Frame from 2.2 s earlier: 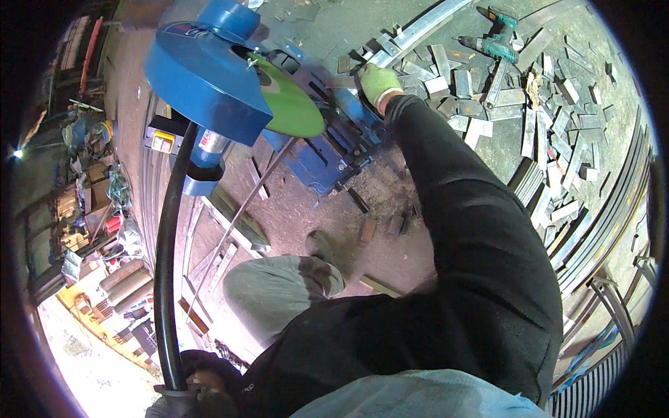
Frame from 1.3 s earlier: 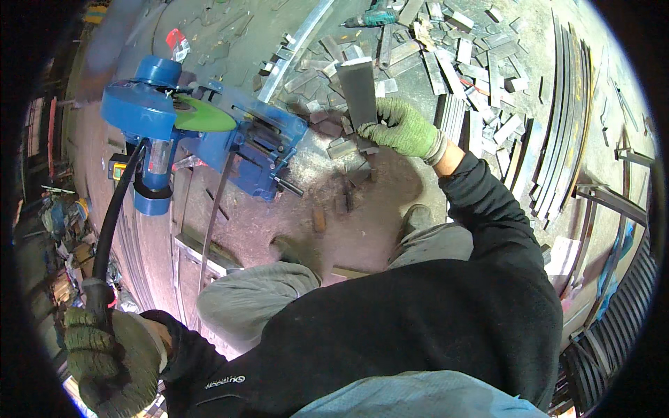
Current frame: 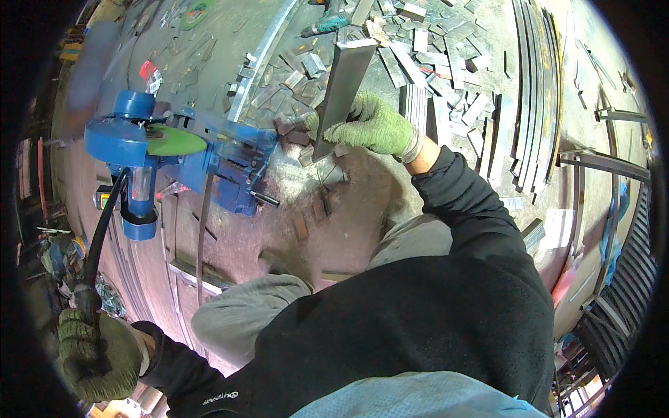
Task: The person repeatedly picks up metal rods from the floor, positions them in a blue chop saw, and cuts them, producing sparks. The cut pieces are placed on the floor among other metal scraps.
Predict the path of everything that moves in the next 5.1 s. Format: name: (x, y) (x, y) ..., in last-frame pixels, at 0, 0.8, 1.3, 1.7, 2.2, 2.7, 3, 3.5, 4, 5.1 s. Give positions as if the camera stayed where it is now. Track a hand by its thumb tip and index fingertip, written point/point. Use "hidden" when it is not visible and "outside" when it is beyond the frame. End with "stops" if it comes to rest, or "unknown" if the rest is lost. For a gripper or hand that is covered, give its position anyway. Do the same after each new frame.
short flat steel bar: (341, 96) (360, 85) (371, 80) (377, 76) (352, 79) (264, 75) (229, 96) (220, 103) (207, 111) (271, 96)
blue chop saw with black lever: (130, 146) (132, 148) (136, 149) (136, 148) (130, 149) (119, 161) stops
left hand: (81, 362)/(70, 342) (80, 375)/(72, 344) (83, 382)/(72, 348) (85, 384)/(73, 347) (90, 392)/(76, 354) (97, 406)/(79, 364) (98, 406)/(79, 364) (100, 408)/(80, 365) (95, 410)/(84, 368) (83, 368)/(74, 366)
right hand: (327, 136)/(312, 122) (361, 83)/(337, 69) (383, 69)/(359, 59) (386, 65)/(362, 59) (364, 78)/(345, 73) (245, 104)/(235, 99) (205, 112)/(205, 115) (201, 125)/(207, 125) (197, 135)/(204, 127) (281, 81)/(260, 89)

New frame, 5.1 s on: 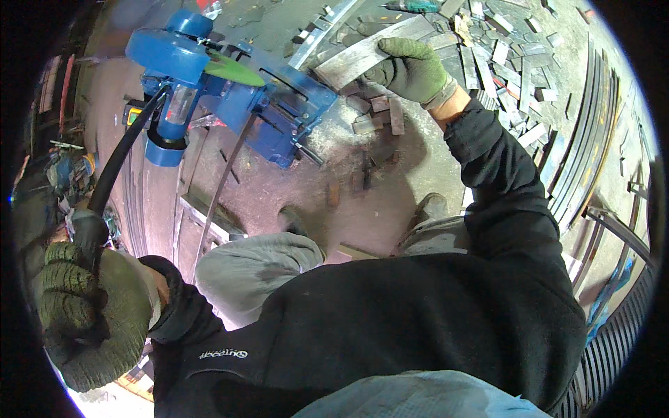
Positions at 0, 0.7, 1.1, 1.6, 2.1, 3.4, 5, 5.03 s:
short flat steel bar: (371, 52) (411, 95) (451, 115) (458, 116) (461, 115) (461, 115) hidden hidden
blue chop saw with black lever: (177, 65) (184, 61) (184, 62) (183, 61) (183, 62) (185, 67) (193, 106) (193, 106)
left hand: (67, 326)/(56, 318) (71, 263)/(61, 258) (87, 234)/(77, 230) (93, 224)/(82, 218) (101, 218)/(90, 207) (106, 215)/(99, 196) (133, 238)/(105, 229) (146, 231)/(123, 219)
right hand: (387, 42)/(359, 41) (401, 101)/(400, 99) (449, 105)/(452, 108) (462, 113)/(464, 115) (441, 142)/(445, 145) (436, 214)/(442, 214) (458, 215)/(444, 179) (424, 231)/(415, 191)

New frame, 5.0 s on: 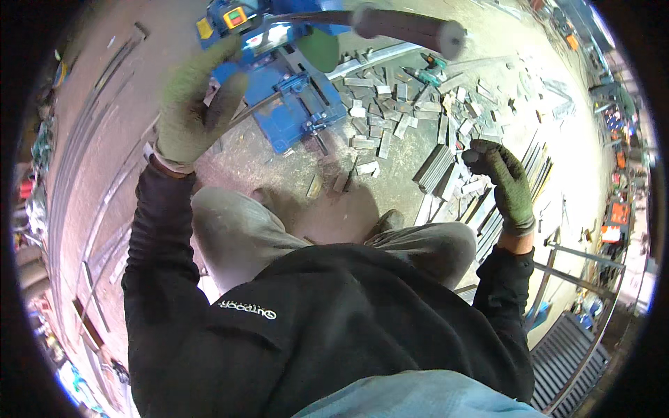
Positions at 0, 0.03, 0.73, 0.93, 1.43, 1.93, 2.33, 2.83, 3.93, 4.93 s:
long flat steel bar: (141, 167) (141, 167) (188, 162) (193, 162) (193, 166) (201, 160) (214, 147) (202, 154) (214, 143) (215, 145)
left hand: (241, 77)/(241, 39) (227, 92)/(225, 61) (199, 162)/(192, 153) (202, 161)/(197, 161) (204, 160)/(198, 165) (208, 156)/(204, 161) (224, 144)/(217, 145) (213, 150)/(205, 150) (224, 141)/(218, 143) (222, 140)/(219, 143)
right hand: (482, 155)/(468, 149) (475, 154)/(460, 147) (374, 138)/(376, 144) (370, 120)/(371, 128) (325, 154)/(338, 156) (341, 169)/(355, 168) (351, 182)/(366, 180) (359, 194)/(377, 189) (358, 213)/(365, 210) (306, 154)/(326, 153)

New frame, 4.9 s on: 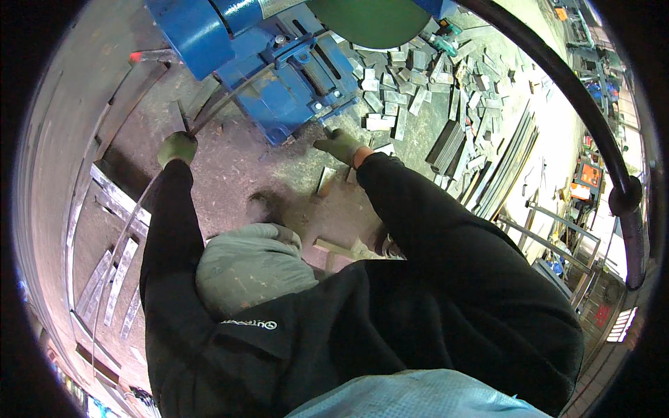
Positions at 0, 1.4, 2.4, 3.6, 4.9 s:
blue chop saw with black lever: (282, 13) (282, 13) outside (298, 0) (291, 3)
long flat steel bar: (182, 142) (137, 223) stops
vise crank handle: (328, 133) (342, 140) stops
left hand: (192, 135)/(186, 139) (544, 194)/(642, 144) (451, 243)/(495, 217) (430, 240)/(453, 213) (424, 234)/(443, 212)
right hand: (313, 145)/(331, 135) (369, 238)/(371, 218) (529, 225)/(494, 220) (461, 215)/(452, 216) (456, 214)/(446, 209)

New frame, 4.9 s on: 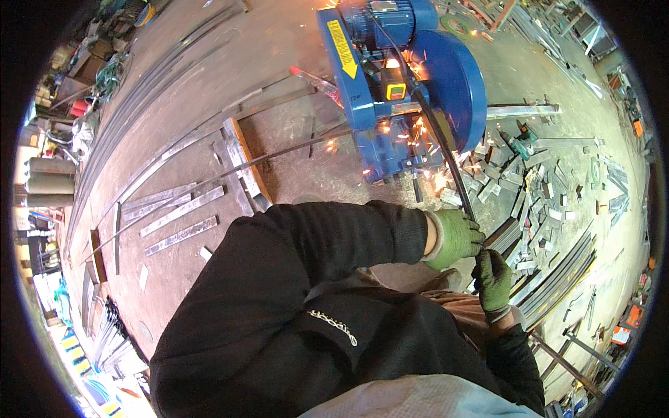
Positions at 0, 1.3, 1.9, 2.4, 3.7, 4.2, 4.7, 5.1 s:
blue chop saw with black lever: (413, 84) (425, 79) (426, 80) (425, 81) (444, 92) (441, 89) (427, 87) (429, 82)
left hand: (452, 259)/(473, 249) (444, 255)/(473, 246) (441, 257)/(473, 247) (438, 259)/(473, 246) (435, 257)/(469, 245) (434, 256)/(468, 245) (437, 259)/(466, 248) (436, 261)/(465, 248)

